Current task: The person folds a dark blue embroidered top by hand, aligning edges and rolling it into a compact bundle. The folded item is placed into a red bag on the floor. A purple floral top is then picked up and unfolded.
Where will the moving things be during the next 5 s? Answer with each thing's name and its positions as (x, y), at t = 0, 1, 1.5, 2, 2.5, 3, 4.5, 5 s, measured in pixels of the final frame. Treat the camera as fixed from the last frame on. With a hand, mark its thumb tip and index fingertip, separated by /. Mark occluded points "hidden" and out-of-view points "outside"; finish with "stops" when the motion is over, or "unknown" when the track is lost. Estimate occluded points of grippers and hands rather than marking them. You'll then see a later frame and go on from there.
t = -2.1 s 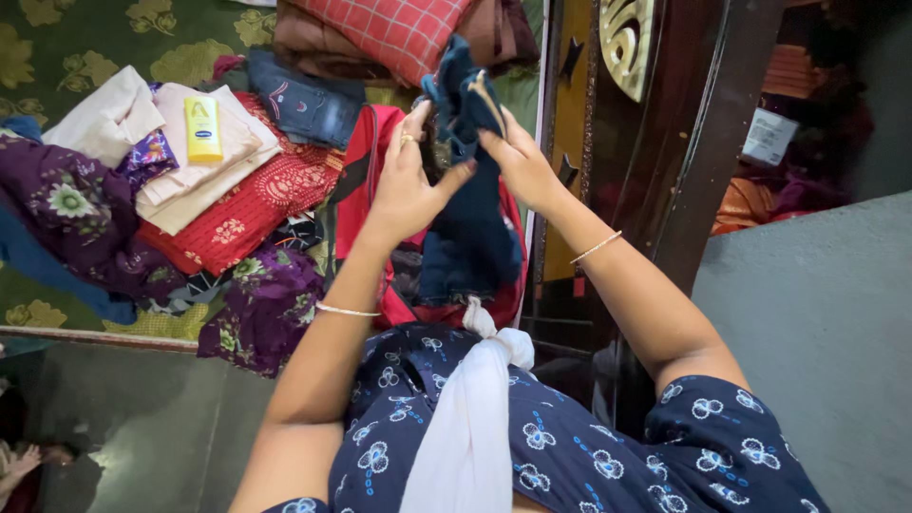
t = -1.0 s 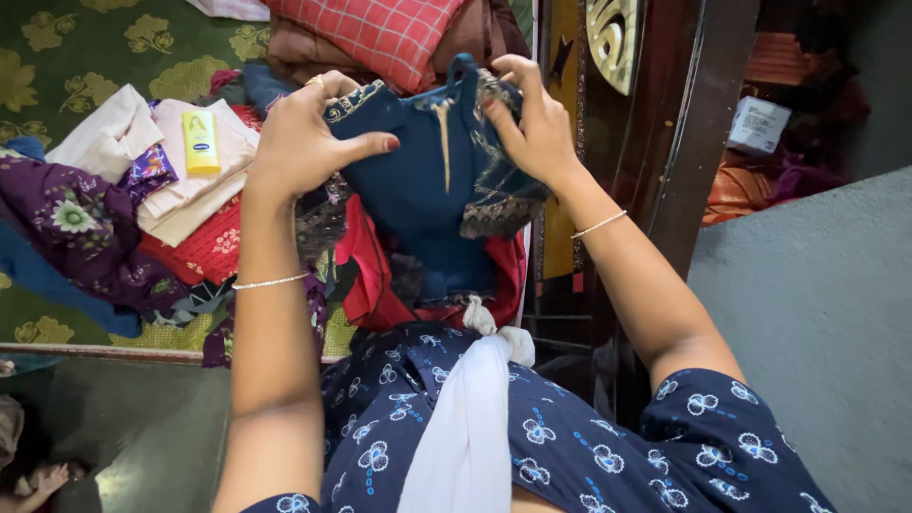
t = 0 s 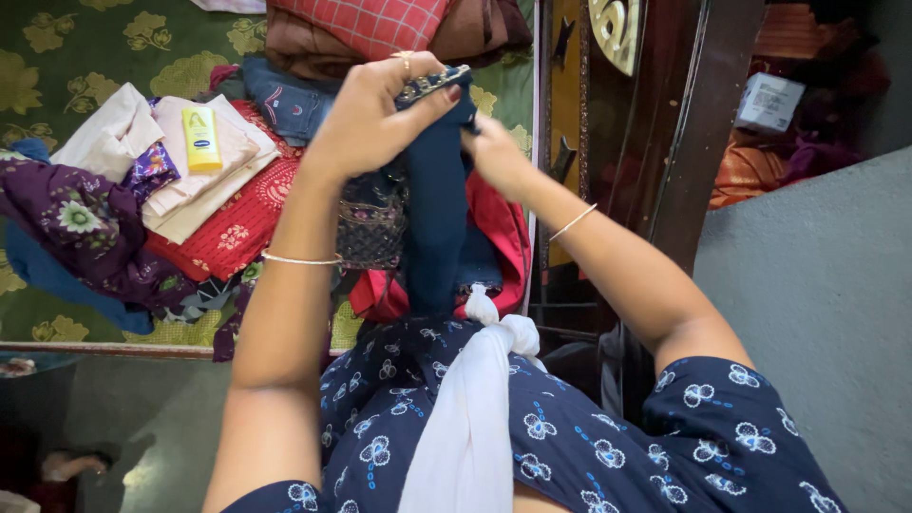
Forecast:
dark blue embroidered top: (425, 185) (449, 109) (444, 103) (387, 151) (411, 150) (455, 160) (449, 160) (390, 131)
left hand: (449, 96)/(443, 85) (385, 90)/(327, 42) unknown
right hand: (454, 134)/(440, 118) (580, 26)/(583, 20) (605, 26)/(610, 15) (503, 184)/(477, 151) (509, 140)/(502, 135) (592, 45)/(552, 47) (403, 275)/(367, 228) (522, 69)/(495, 102)

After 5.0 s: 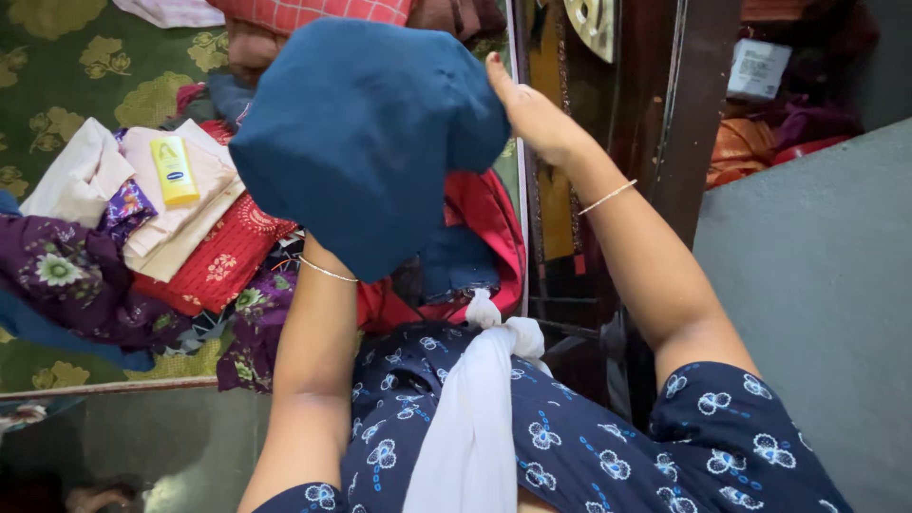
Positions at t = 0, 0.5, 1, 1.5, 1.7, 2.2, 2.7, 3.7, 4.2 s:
dark blue embroidered top: (368, 135) (406, 166) (435, 147) (458, 155) (464, 155) (461, 137) (454, 142) (449, 189) (451, 233)
left hand: (348, 98)/(385, 100) (308, 144)/(353, 142) (314, 169)/(335, 163) (379, 210)/(380, 218) (401, 224)/(399, 229) (416, 223)/(409, 223) (422, 207)/(422, 210) (368, 204)/(365, 203) (342, 203)/(339, 191)
right hand: (496, 58)/(473, 95) (521, 30)/(510, 34) (532, 24)/(521, 30) (517, 38)/(505, 46) (504, 50)/(493, 56) (490, 53)/(476, 56) (479, 56)/(465, 57) (510, 155)/(504, 126) (564, 211)/(554, 201)

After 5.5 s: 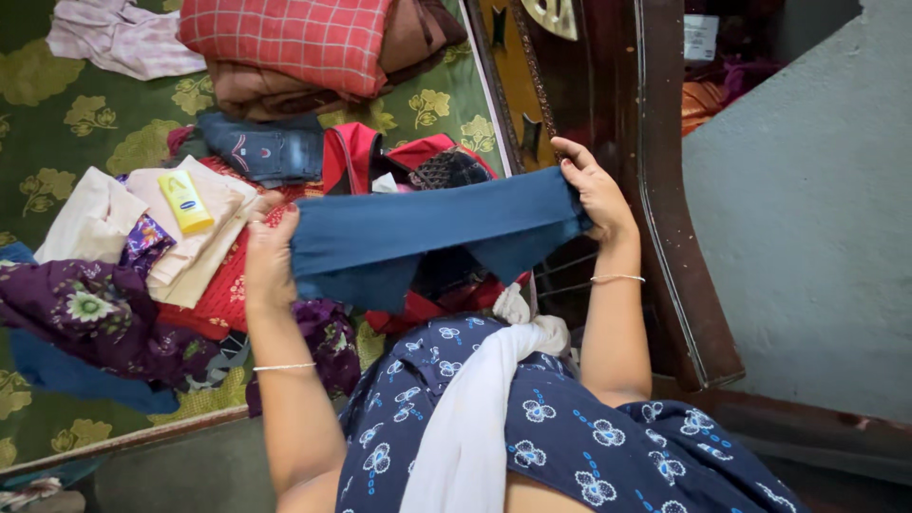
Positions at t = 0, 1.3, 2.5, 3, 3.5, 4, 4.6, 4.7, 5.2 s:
dark blue embroidered top: (435, 235) (416, 199) (446, 208) (435, 240) (432, 239) (431, 243) (433, 222) (434, 223) (441, 222)
left hand: (292, 216)/(278, 200) (279, 184)/(279, 171) (320, 227)/(314, 213) (311, 237)/(318, 224) (295, 244)/(316, 220) (299, 236)/(311, 208) (298, 244)/(316, 212) (303, 247)/(324, 219) (324, 226)/(334, 211)
right hand: (564, 161)/(554, 145) (575, 152)/(572, 147) (574, 167)/(601, 130) (549, 208)/(547, 194) (558, 222)/(537, 180) (555, 227)/(530, 209) (564, 162)/(556, 142) (565, 157)/(557, 141) (571, 159)/(566, 151)

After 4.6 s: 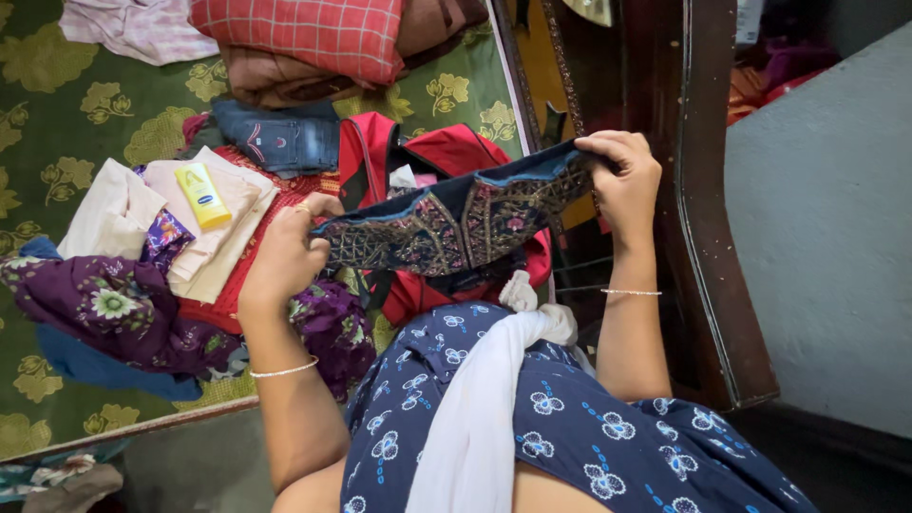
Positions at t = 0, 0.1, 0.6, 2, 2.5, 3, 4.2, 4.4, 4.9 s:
dark blue embroidered top: (453, 222) (454, 224) (461, 223) (436, 230) (437, 216) (441, 192) (444, 259) (431, 267) (488, 231)
left hand: (317, 244)/(335, 211) (322, 247)/(343, 219) (343, 226)/(353, 211) (310, 191)/(310, 186) (299, 169)/(306, 161) (257, 134)/(262, 127) (404, 209)/(415, 201) (367, 222)/(364, 198) (404, 265)/(397, 250)
right hand: (590, 161)/(583, 141) (591, 156)/(584, 140) (597, 158)/(593, 149) (574, 186)/(573, 171) (600, 138)/(594, 132) (624, 119)/(627, 110) (454, 248)/(438, 215) (466, 246)/(452, 232) (551, 184)/(540, 154)

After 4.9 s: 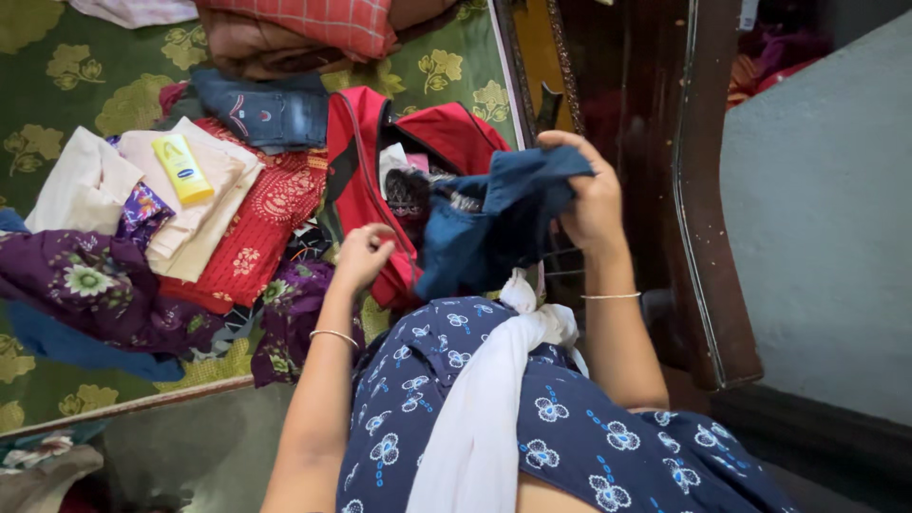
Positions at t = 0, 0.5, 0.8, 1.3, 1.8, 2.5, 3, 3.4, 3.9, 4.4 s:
dark blue embroidered top: (487, 217) (519, 165) (527, 146) (462, 192) (467, 201) (465, 179) (470, 190) (455, 191) (486, 203) (466, 209)
left hand: (396, 248)/(388, 232) (404, 198)/(409, 191) (402, 200)/(436, 208) (353, 165)/(365, 139) (437, 156)/(471, 133) (395, 157)/(408, 148) (418, 167)/(429, 155) (394, 155)/(425, 133) (420, 169)/(457, 145) (395, 177)/(440, 153)
right hand: (554, 170)/(544, 138) (600, 96)/(593, 41) (641, 60)/(653, 9) (561, 156)/(550, 128) (530, 151)/(500, 130) (543, 121)/(504, 119) (537, 133)/(518, 124) (549, 119)/(554, 92) (439, 189)/(428, 147) (544, 136)/(492, 145)

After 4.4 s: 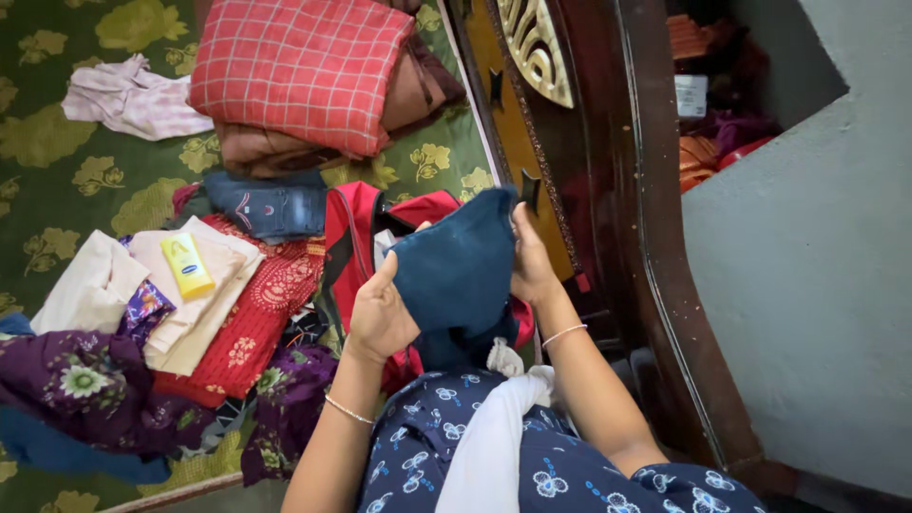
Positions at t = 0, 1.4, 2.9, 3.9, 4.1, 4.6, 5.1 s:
dark blue embroidered top: (456, 274) (478, 290) (483, 300) (420, 280) (434, 283) (431, 267) (457, 288)
left hand: (390, 248)/(430, 225) (423, 316)/(404, 284) (461, 306)/(477, 292) (389, 254)/(396, 233) (399, 273)/(410, 245) (393, 235)/(416, 232) (455, 284)/(444, 235)
right hand: (524, 205)/(478, 215) (514, 219)/(497, 216) (475, 248)/(459, 240) (469, 295)/(466, 295) (521, 238)/(515, 225) (448, 270)/(450, 243) (462, 261)/(452, 252)

